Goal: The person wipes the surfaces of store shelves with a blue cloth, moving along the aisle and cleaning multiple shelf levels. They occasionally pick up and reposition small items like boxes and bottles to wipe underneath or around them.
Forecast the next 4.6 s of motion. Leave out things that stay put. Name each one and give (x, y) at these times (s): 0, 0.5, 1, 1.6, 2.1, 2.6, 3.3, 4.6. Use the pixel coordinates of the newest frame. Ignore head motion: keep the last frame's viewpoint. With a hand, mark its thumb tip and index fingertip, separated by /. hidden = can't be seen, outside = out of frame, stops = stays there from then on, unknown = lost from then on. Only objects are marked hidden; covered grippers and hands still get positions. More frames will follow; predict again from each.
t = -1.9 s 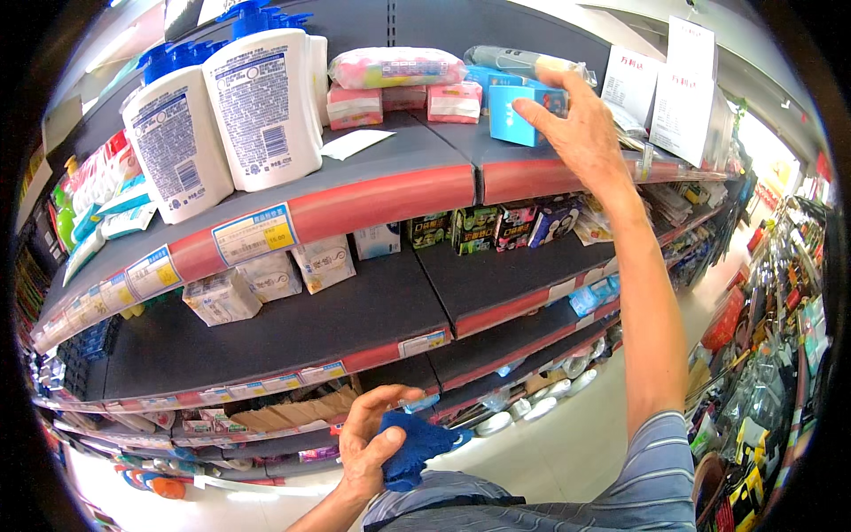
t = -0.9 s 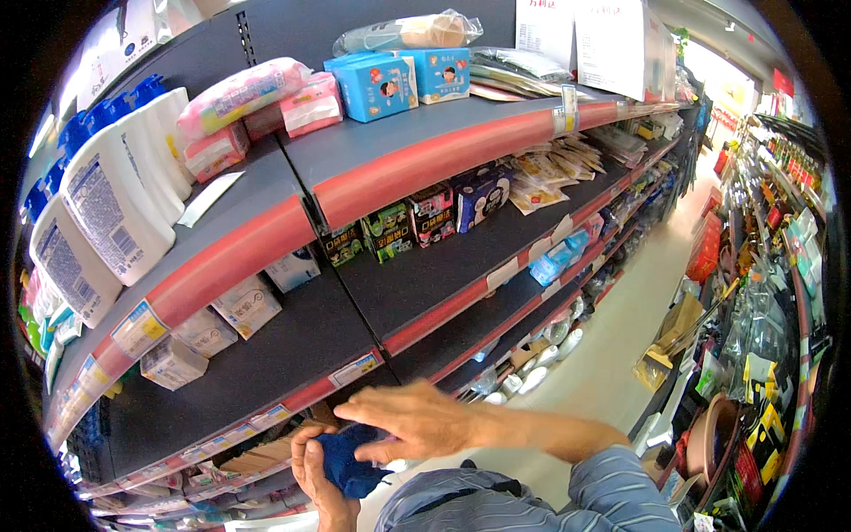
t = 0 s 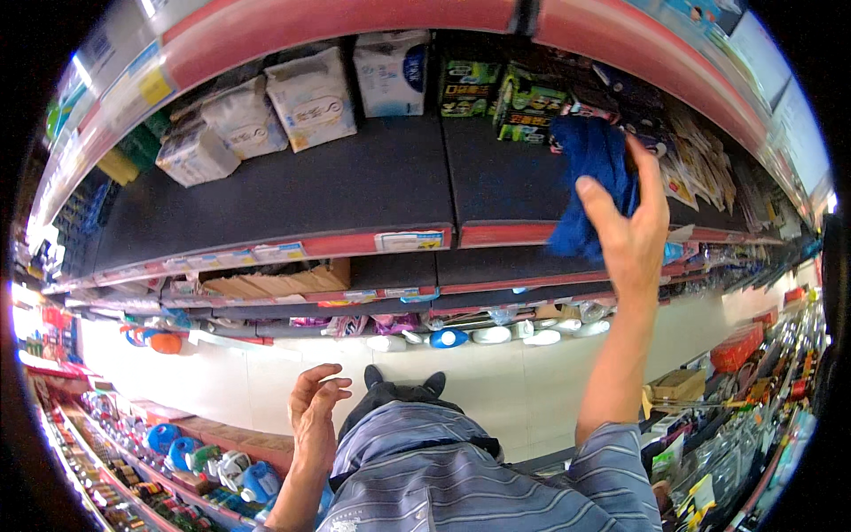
dark blue cloth: (590, 180) (470, 144) (328, 160) (206, 204) (167, 198) (142, 184) (130, 197) (97, 249)
left hand: (332, 385)/(334, 370) (307, 389)/(315, 376) (247, 389)/(254, 380) (229, 396)/(233, 387) (180, 400)/(184, 393) (160, 400)/(163, 393) (130, 377)/(134, 371) (124, 392)/(127, 387)
right hand: (591, 178)/(621, 132) (474, 154)/(482, 116) (331, 174)/(335, 131) (215, 214)/(201, 182) (165, 202)/(160, 174) (140, 192)/(137, 170) (129, 202)/(125, 181) (98, 252)/(92, 235)

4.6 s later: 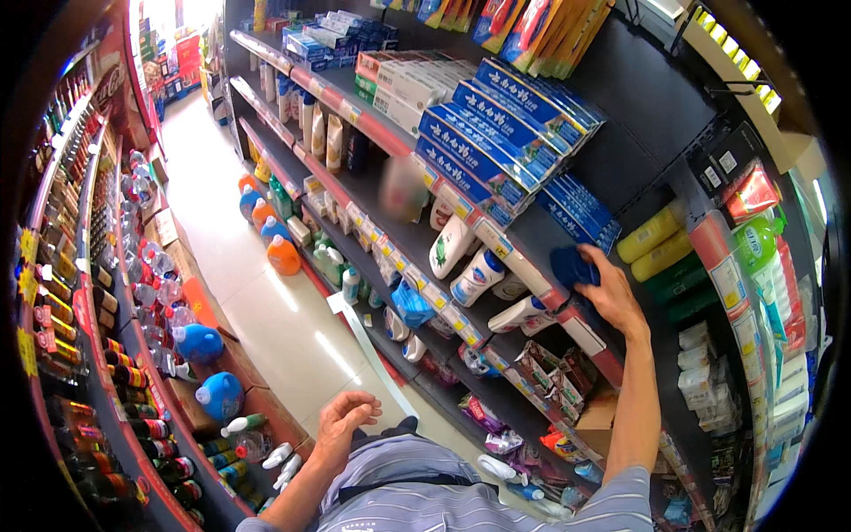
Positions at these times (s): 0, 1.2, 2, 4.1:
dark blue cloth: (572, 267) (299, 281) (325, 63) (537, 315)
left hand: (367, 407)/(372, 400) (293, 267)/(300, 255) (325, 64)/(324, 48) (389, 272)/(427, 249)
right hand: (582, 285)/(584, 247) (320, 289)/(329, 261) (327, 260)/(335, 250) (547, 315)/(569, 317)

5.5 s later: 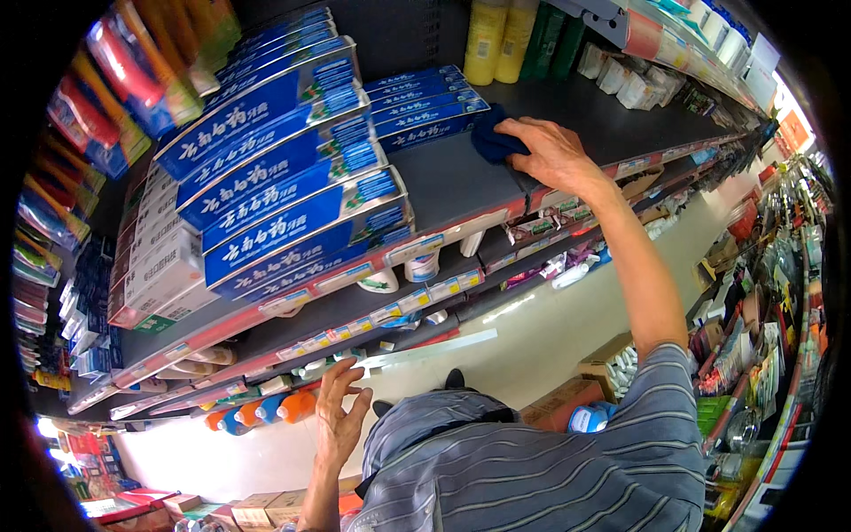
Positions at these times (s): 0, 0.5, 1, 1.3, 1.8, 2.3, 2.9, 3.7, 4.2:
dark blue cloth: (493, 134) (459, 167) (606, 200) (581, 207) (475, 310) (354, 363) (327, 328) (210, 416) (113, 352)
left hand: (367, 394)/(363, 372) (325, 421)/(324, 402) (337, 421)/(336, 401) (360, 420)/(361, 400) (363, 428)/(359, 409) (285, 451)/(281, 434) (256, 464)/(249, 449) (264, 459)/(258, 445) (213, 453)/(208, 439)
right hand: (520, 157)/(508, 129) (462, 179)/(446, 147) (614, 198)/(633, 177) (579, 210)/(599, 190) (472, 319)/(498, 284) (351, 362)/(358, 331) (325, 329)/(321, 308) (226, 420)/(204, 399) (112, 361)/(111, 325)

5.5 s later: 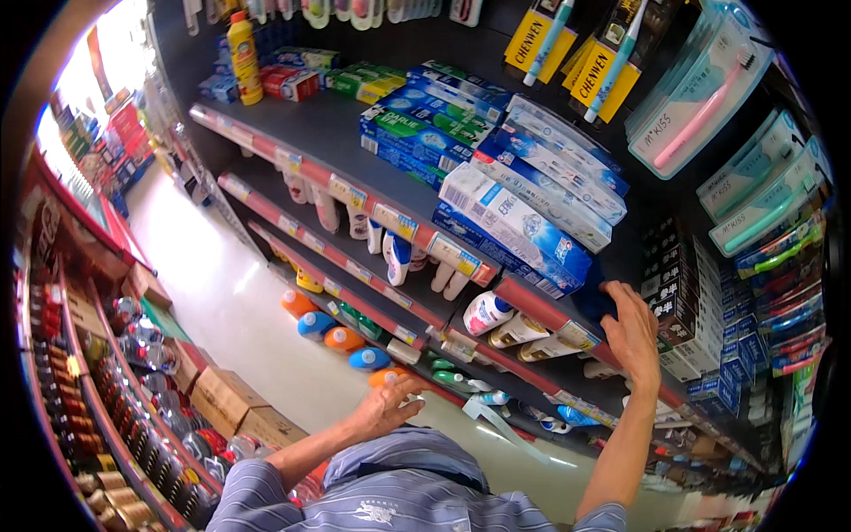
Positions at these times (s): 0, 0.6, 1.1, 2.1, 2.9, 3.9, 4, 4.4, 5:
dark blue cloth: (594, 295) (591, 327) (425, 220) (306, 136) (266, 121) (216, 155) (207, 170) (141, 77) (158, 47)
left hand: (420, 406)/(426, 388) (397, 435)/(401, 417) (293, 390)/(295, 375) (209, 326)/(209, 312) (206, 257)/(211, 245) (212, 155)/(223, 153) (204, 162)/(217, 161) (140, 81)/(144, 70) (154, 49)/(151, 39)
right hand: (611, 318)/(609, 289) (612, 340)/(612, 310) (441, 223)/(456, 194) (314, 120)/(321, 103) (275, 128)/(272, 109) (189, 206)/(196, 189) (195, 213)/(203, 198) (197, 209)/(206, 199) (193, 225)/(205, 220)

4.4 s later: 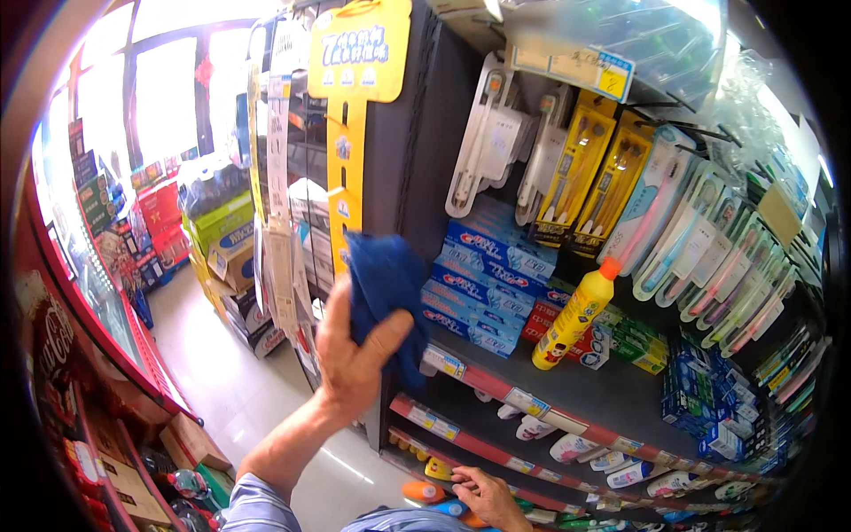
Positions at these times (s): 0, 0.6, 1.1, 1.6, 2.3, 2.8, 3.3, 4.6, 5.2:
dark blue cloth: (388, 295) (393, 214) (388, 331) (375, 416) (341, 268) (330, 281) (338, 213) (393, 388) (359, 436)
left hand: (408, 316)/(383, 272) (385, 215)/(367, 176) (391, 342)/(377, 318) (376, 401)/(371, 389) (352, 285)/(332, 251) (340, 290)/(325, 259) (348, 220)/(322, 190) (403, 396)/(388, 386) (361, 422)/(350, 413)
right hand: (460, 486)/(461, 468) (447, 500)/(449, 486) (438, 504)/(438, 489) (445, 510)/(443, 495) (401, 489)/(401, 474) (392, 479)/(394, 466) (405, 480)/(407, 467) (434, 498)/(435, 486) (413, 493)/(413, 481)

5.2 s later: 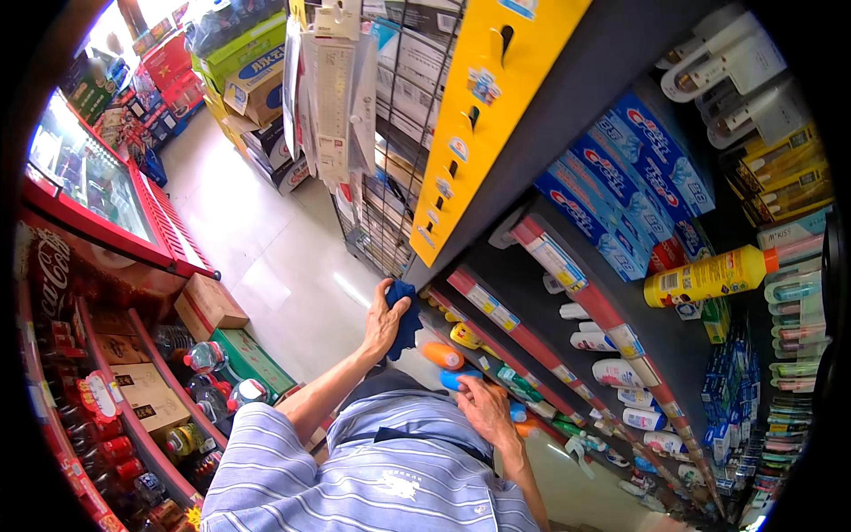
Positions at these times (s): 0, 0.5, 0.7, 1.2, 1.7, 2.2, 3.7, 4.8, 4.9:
dark blue cloth: (403, 313) (389, 209) (400, 161) (335, 204) (380, 166) (409, 311) (520, 296) (531, 320) (530, 316)
left hand: (408, 298)/(394, 281) (397, 220)/(374, 175) (410, 168)/(389, 123) (331, 194)/(314, 155) (382, 172)/(369, 125) (412, 320)/(415, 277) (391, 325)/(396, 312) (532, 334)/(531, 309) (532, 326)/(531, 298)
right hand: (459, 396)/(460, 380) (434, 384)/(436, 366) (435, 381)/(438, 364) (431, 382)/(432, 366) (424, 362)/(425, 350) (416, 361)/(445, 323) (512, 295)/(527, 295) (510, 426)/(521, 417) (502, 446)/(505, 437)

